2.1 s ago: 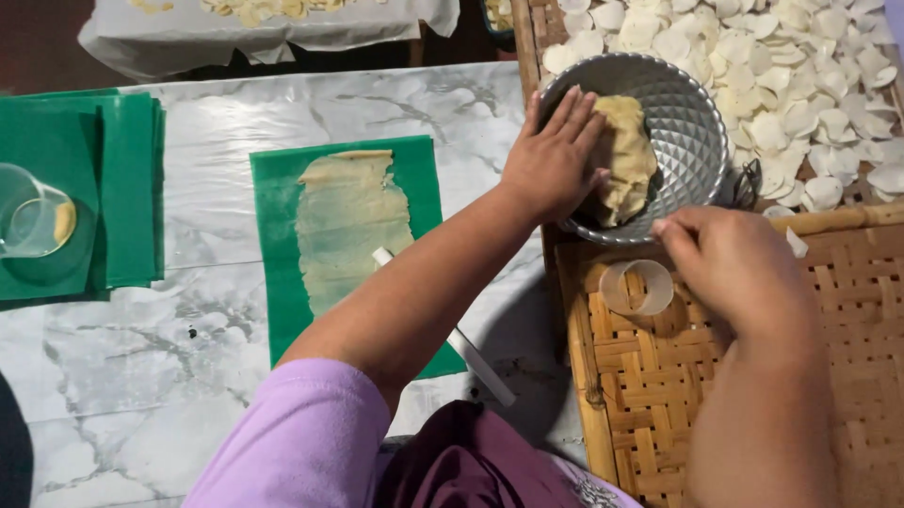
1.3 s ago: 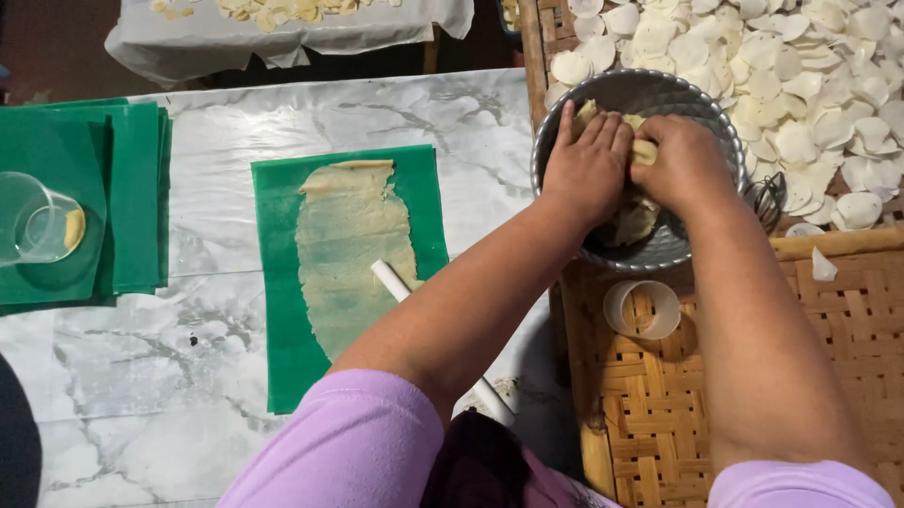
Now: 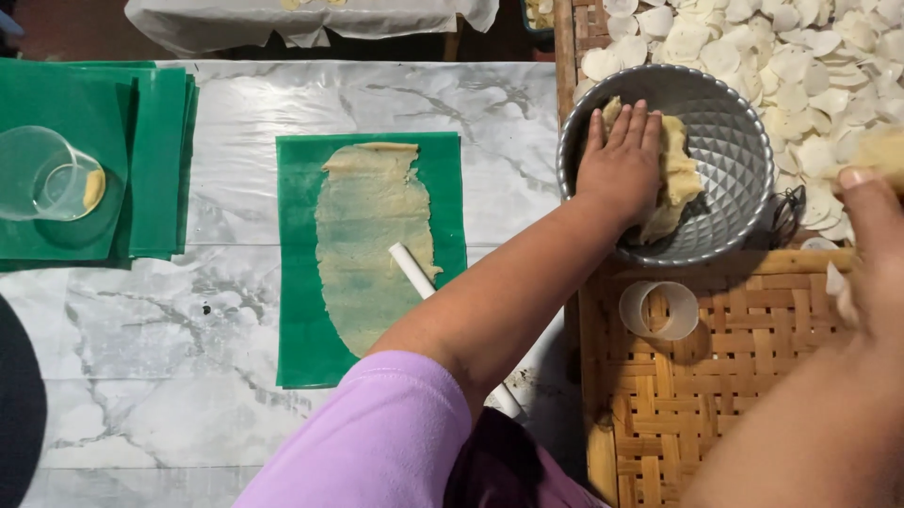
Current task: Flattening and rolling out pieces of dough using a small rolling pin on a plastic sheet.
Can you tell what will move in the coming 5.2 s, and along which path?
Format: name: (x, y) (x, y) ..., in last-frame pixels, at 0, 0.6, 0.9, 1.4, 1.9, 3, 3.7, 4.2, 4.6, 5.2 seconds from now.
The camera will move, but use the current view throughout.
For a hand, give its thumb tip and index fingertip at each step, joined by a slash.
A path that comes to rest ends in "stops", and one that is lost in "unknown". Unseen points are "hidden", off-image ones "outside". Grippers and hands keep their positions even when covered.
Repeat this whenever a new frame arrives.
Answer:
small white rolling pin: (421, 282) (421, 282) (421, 282) (450, 301) (364, 250) (340, 227) (324, 237) (324, 233) (332, 247) (324, 261)
piece of yellow dough: (879, 152) (329, 251) (320, 254) (304, 258) (288, 262) stops
left hand: (651, 175)/(655, 111) (266, 276)/(255, 245) (309, 215)/(296, 177) (356, 215)/(332, 169) (261, 209)/(236, 162) (279, 193)/(269, 162) (272, 201)/(260, 161) (271, 201)/(256, 165) (277, 240)/(263, 202) (273, 240)/(254, 208)
right hand: (830, 180)/(844, 157) (338, 259)/(351, 227) (312, 212)/(339, 220) (464, 361)/(485, 329) (364, 258)/(342, 236) (334, 231)/(350, 183) (320, 211)/(340, 167) (321, 204)/(344, 161) (333, 249)/(343, 204) (327, 255)/(340, 210)

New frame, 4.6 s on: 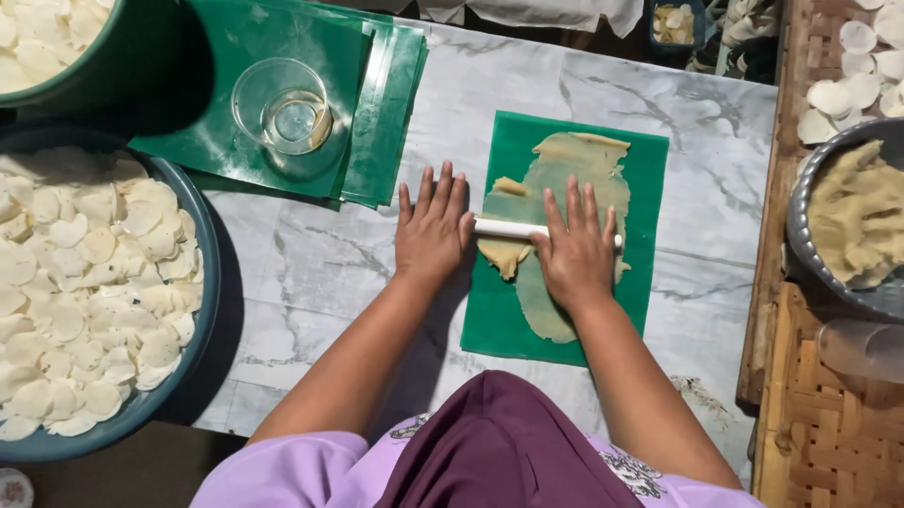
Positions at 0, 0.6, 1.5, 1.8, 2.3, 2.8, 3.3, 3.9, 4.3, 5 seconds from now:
small white rolling pin: (528, 231) (520, 243) (527, 274) (522, 267) (518, 273) (522, 233) (517, 260) (518, 308) (517, 249) (525, 200)
left hand: (473, 215)/(462, 175) (468, 214)/(454, 180) (453, 265)/(459, 241) (467, 242)/(457, 207) (466, 258)/(455, 217) (477, 187)/(471, 146) (475, 187)/(459, 144) (468, 297)/(461, 256) (480, 181)/(465, 141) (493, 149)/(484, 107)
right hand: (530, 233)/(546, 191) (529, 238)/(550, 198) (557, 287)/(549, 262) (526, 272)/(548, 228) (528, 283)/(558, 241) (538, 205)/(562, 165) (550, 205)/(578, 170) (535, 315)/(566, 271) (549, 203)/(577, 166) (549, 157)/(581, 120)

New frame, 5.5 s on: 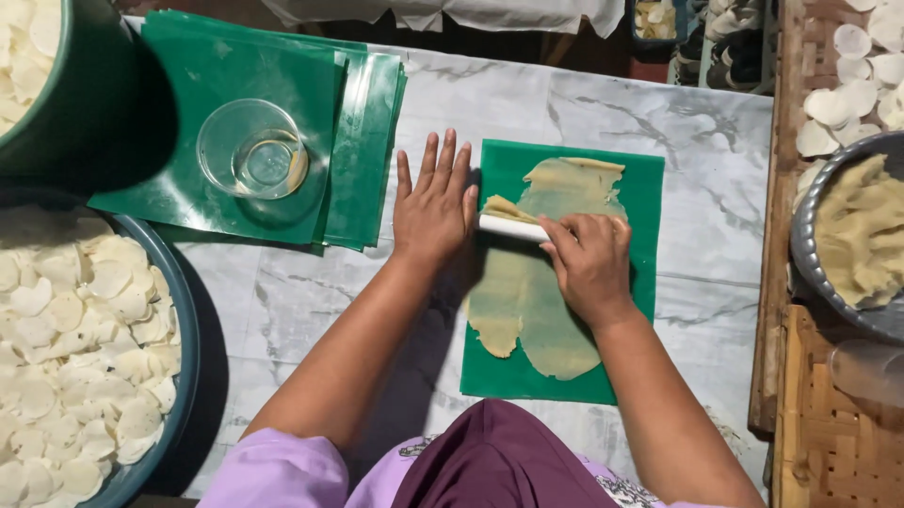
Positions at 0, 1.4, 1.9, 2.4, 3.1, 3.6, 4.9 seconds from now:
small white rolling pin: (520, 230) (510, 208) (516, 218) (519, 195) (509, 185) (512, 206) (518, 254)
left hand: (478, 190)/(468, 146) (471, 165)/(462, 122) (490, 202)/(500, 176) (485, 173)/(480, 136) (476, 154)/(468, 119) (477, 191)/(464, 150) (469, 231)/(460, 187)
right hand: (540, 246)/(541, 223) (530, 198)/(562, 158) (537, 237)/(530, 213) (546, 207)/(529, 186) (526, 171)/(546, 133) (525, 218)/(557, 171) (560, 234)/(573, 197)

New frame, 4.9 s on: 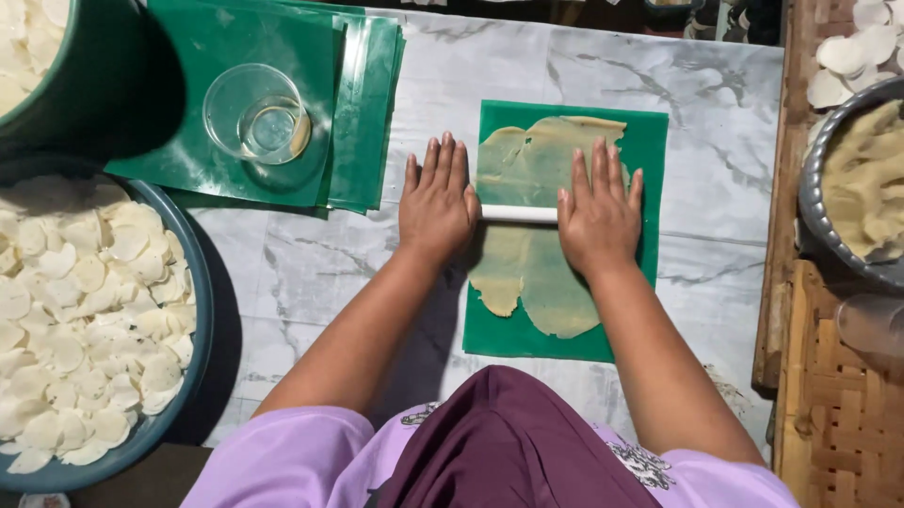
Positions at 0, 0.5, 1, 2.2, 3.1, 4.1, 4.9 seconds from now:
small white rolling pin: (520, 213) (519, 228) (518, 270) (526, 289) (534, 204) (535, 204) (530, 154)
left hand: (471, 190)/(462, 146) (474, 160)/(452, 114) (471, 256)/(450, 207) (469, 295)/(481, 280) (495, 149)/(478, 103) (513, 222)/(497, 177) (492, 111)/(477, 62)
right hand: (562, 191)/(576, 154) (561, 170)/(597, 126) (554, 262)/(595, 221) (598, 316)/(579, 295) (566, 143)/(594, 100) (547, 229)/(580, 178) (561, 93)/(586, 54)

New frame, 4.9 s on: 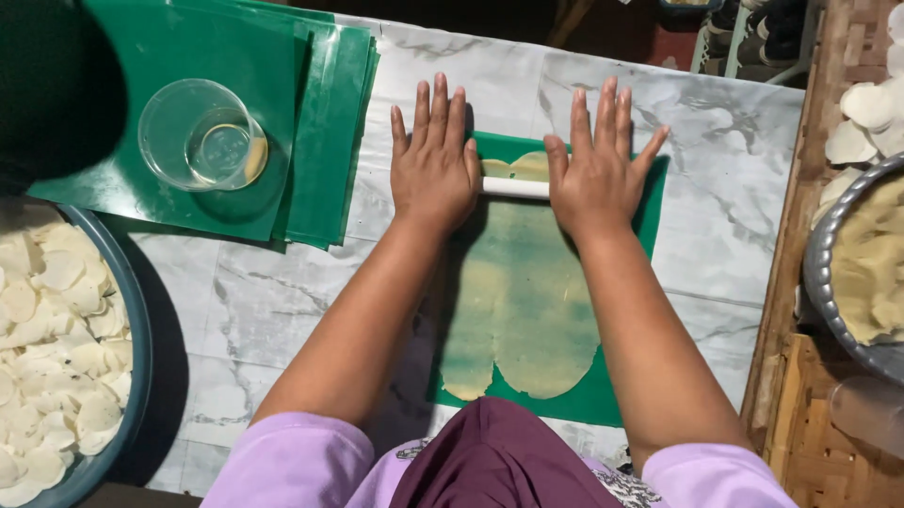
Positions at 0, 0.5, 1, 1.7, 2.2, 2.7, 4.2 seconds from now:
small white rolling pin: (514, 188) (511, 172) (503, 230) (501, 258) (500, 258) (500, 258) (514, 260)
small piece of yellow dough: hidden hidden hidden hidden hidden outside (603, 288)
left hand: (472, 144)/(458, 87) (473, 118)/(452, 58) (462, 245)/(448, 195) (535, 281)/(529, 236) (855, 233)/(893, 148) (870, 199)/(896, 174) (496, 264)/(493, 249)
right hand: (548, 134)/(580, 88) (545, 112)/(583, 55) (535, 278)/(558, 228) (834, 212)/outside (881, 182)/(887, 164) outside (672, 319)/(696, 317)

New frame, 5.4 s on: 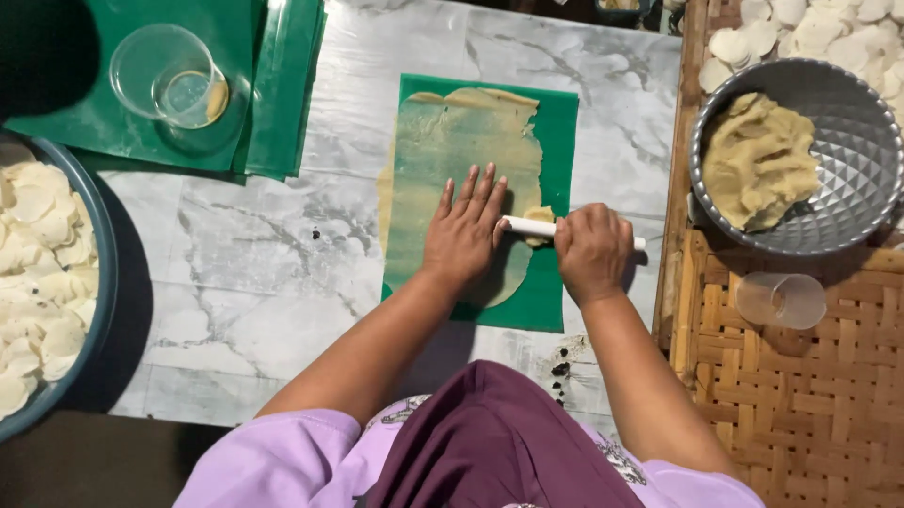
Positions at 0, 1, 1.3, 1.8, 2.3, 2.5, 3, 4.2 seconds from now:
small white rolling pin: (544, 229) (534, 208) (534, 237) (535, 187) (542, 205) (538, 202) (535, 169) (540, 200)
left hand: (508, 222)/(504, 180) (497, 164)/(482, 122) (496, 227)/(484, 184) (496, 141)/(484, 93) (499, 172)/(493, 132) (496, 163)/(488, 120) (492, 107)/(478, 57) (505, 174)/(496, 137)
right hand: (559, 220)/(572, 224) (556, 169)/(595, 136) (556, 238)/(589, 198) (573, 144)/(598, 106) (584, 170)/(595, 178) (580, 163)/(601, 140) (573, 109)/(599, 70) (567, 181)/(597, 153)

